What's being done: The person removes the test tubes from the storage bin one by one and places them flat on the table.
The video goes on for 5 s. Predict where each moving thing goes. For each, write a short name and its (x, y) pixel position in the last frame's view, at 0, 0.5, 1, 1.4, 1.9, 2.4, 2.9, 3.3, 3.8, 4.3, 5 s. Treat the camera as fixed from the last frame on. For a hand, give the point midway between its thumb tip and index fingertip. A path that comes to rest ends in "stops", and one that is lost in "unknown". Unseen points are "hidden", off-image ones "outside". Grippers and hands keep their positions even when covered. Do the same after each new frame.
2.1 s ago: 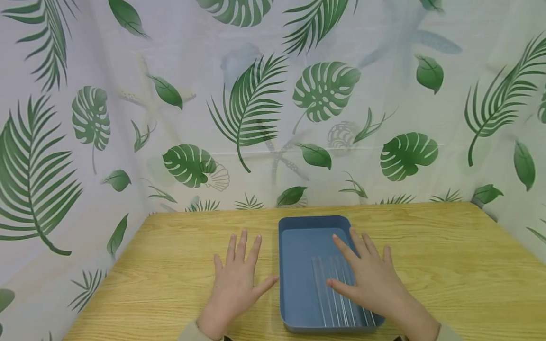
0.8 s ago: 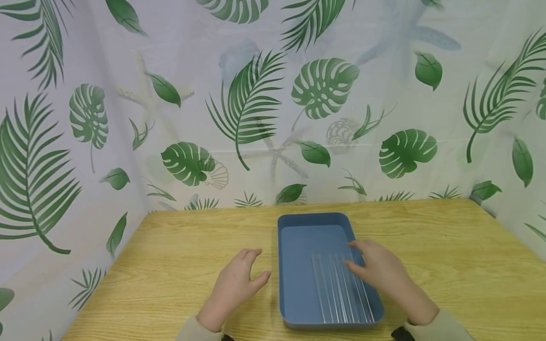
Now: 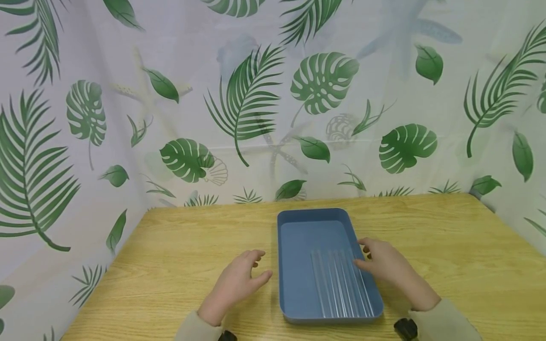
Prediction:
left hand: (277, 254) (276, 256) (286, 257) (298, 250) (314, 257) (317, 261) (324, 268) (325, 269) (326, 268) stops

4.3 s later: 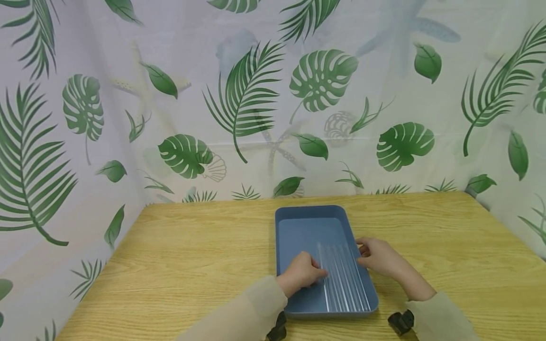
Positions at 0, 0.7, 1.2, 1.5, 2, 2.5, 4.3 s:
clear glass test tube: (325, 277) (322, 272) (317, 267) (316, 264) (310, 259) (301, 247) (259, 255)
left hand: (326, 265) (326, 261) (323, 254) (321, 252) (316, 246) (307, 234) (269, 244)

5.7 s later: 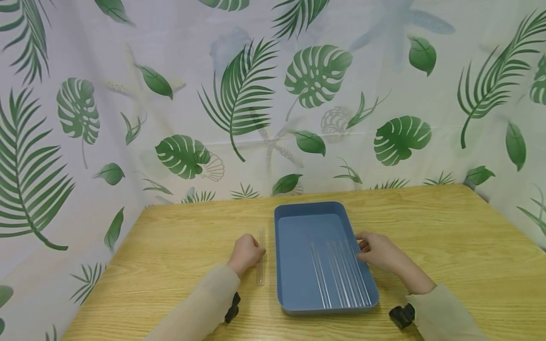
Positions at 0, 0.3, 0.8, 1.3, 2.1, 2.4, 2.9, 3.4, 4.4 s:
left hand: (270, 244) (269, 244) (270, 244) (269, 244) (269, 244) (270, 244) (271, 240) (271, 224) (280, 229)

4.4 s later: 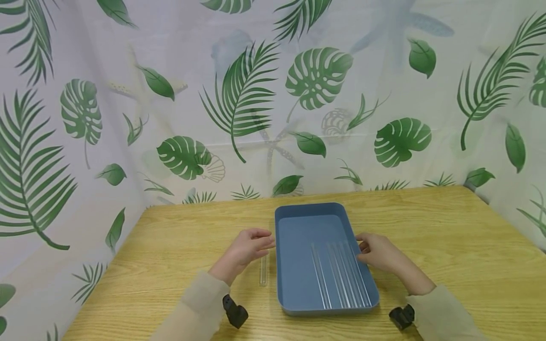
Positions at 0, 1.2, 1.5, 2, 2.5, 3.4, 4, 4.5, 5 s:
clear glass test tube: (321, 276) (321, 276) (321, 276) (325, 275) (331, 275) (332, 275) stops
left hand: (280, 229) (315, 250) (318, 254) (324, 255) (331, 257) (334, 258) stops

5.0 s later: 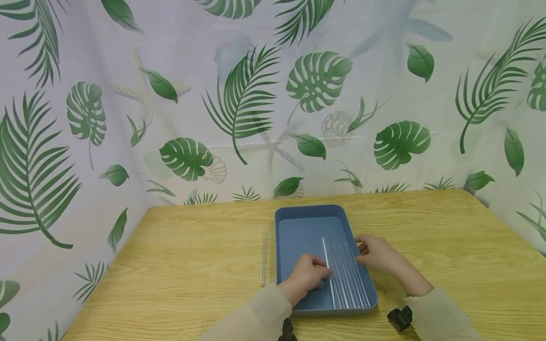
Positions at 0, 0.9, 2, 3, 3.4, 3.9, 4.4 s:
clear glass test tube: (330, 272) (323, 264) (284, 243) (246, 246) (245, 247) (248, 249) (250, 253)
left hand: (334, 261) (328, 254) (292, 228) (258, 235) (257, 236) (260, 239) (262, 244)

